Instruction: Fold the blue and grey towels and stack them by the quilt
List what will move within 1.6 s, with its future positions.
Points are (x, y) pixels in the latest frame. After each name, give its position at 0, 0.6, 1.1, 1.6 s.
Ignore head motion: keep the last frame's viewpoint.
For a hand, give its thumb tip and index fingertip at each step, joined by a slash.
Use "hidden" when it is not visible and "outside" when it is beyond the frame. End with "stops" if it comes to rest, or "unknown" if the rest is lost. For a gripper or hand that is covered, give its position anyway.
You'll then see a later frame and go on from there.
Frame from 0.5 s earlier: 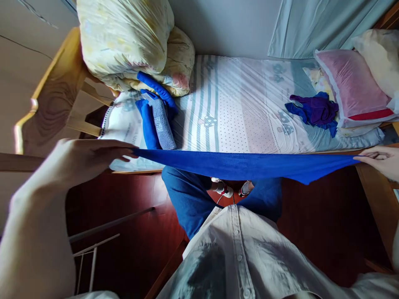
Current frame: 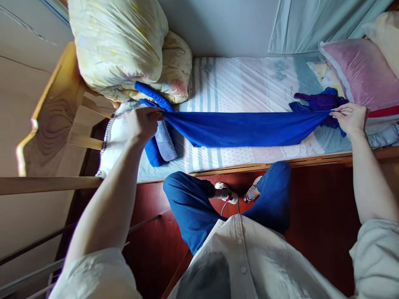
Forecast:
blue towel: (243, 129) (239, 127) (239, 133) (240, 139)
left hand: (157, 113)/(162, 113) (183, 143)/(186, 141) (193, 155)/(196, 155) (191, 161)/(196, 160)
right hand: (329, 115)/(333, 112) (294, 137)/(292, 136) (289, 149)/(286, 148) (288, 151)/(287, 150)

